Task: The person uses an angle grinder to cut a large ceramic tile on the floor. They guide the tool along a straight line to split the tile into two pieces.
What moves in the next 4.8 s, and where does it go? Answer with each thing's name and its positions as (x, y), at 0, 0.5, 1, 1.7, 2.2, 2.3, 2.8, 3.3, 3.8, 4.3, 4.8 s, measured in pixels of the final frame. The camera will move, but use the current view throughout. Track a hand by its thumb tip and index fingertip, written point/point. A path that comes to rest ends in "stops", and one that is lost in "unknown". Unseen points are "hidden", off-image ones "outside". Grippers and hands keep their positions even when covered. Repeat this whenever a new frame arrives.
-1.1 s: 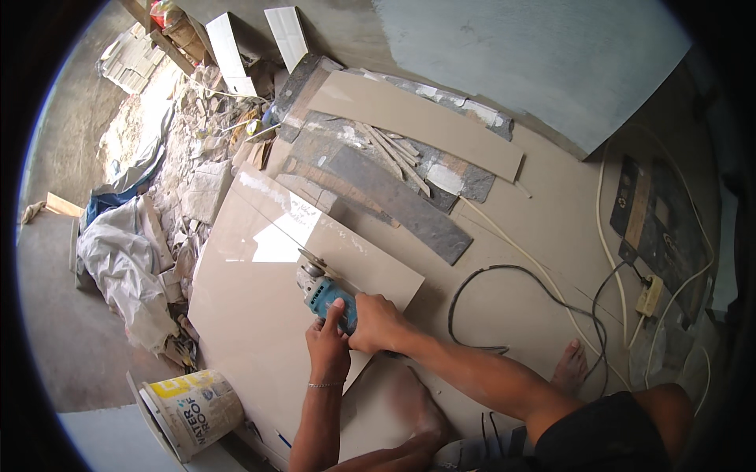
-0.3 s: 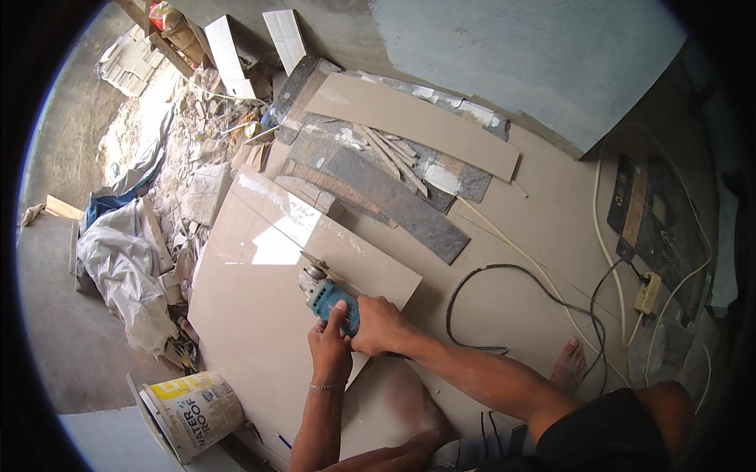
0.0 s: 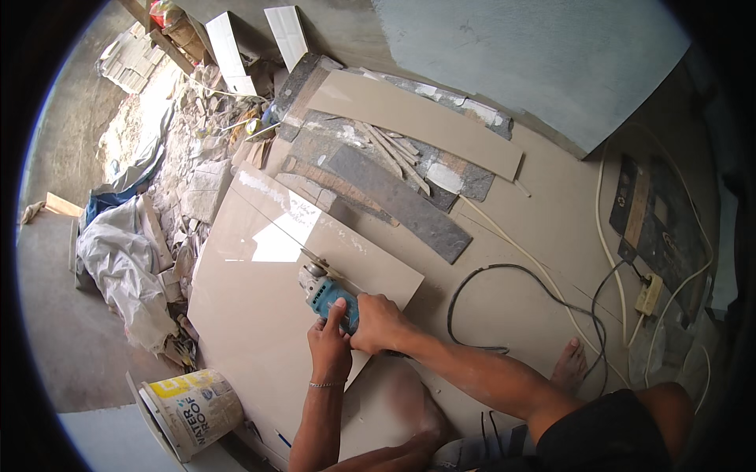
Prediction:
blue angle grinder: (327, 297) (331, 301) (342, 309) (354, 319) (343, 310) (341, 308) (354, 318) (365, 326) (375, 332) (382, 338) (387, 342)
left hand: (339, 301)/(344, 309) (344, 304)/(344, 311) (355, 315)/(356, 321) (369, 325)/(370, 332) (357, 315)/(358, 322) (354, 313)/(356, 321) (370, 323)/(370, 329) (381, 332)/(381, 338) (391, 336)/(390, 346) (398, 344)/(396, 349) (404, 346)/(402, 353)
right hand: (351, 340)/(368, 318) (354, 344)/(370, 319) (362, 353)/(380, 323) (382, 360)/(394, 333) (366, 354)/(382, 326) (364, 351)/(381, 325) (377, 362)/(394, 332) (396, 367)/(406, 346) (402, 375)/(414, 350) (405, 380)/(420, 349) (410, 383)/(425, 354)

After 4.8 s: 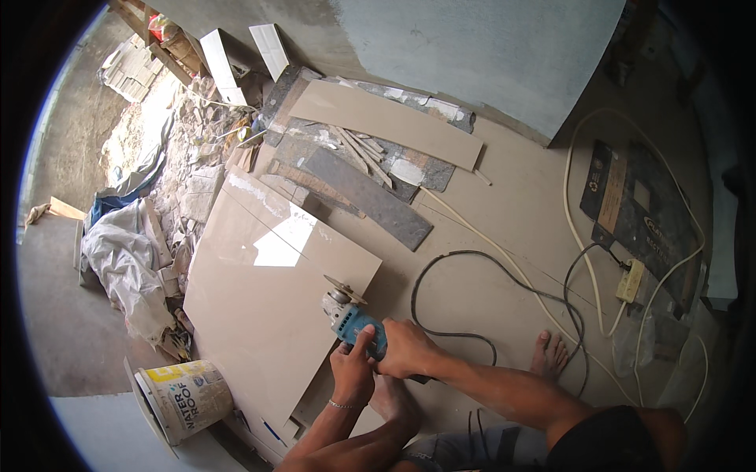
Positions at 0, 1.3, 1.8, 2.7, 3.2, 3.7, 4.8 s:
blue angle grinder: (353, 324) (316, 295) (311, 290) (344, 317) (355, 325) (358, 328) (349, 320)
left hand: (367, 327)/(368, 336) (328, 299)/(329, 310) (321, 293)/(322, 303) (357, 322)/(360, 329) (367, 324)/(367, 337) (372, 333)/(373, 340) (361, 323)/(364, 331)
right hand: (375, 365)/(392, 338) (338, 335)/(353, 317) (330, 331)/(347, 311) (371, 358)/(383, 337) (379, 365)/(392, 337) (381, 369)/(397, 342) (369, 361)/(386, 334)

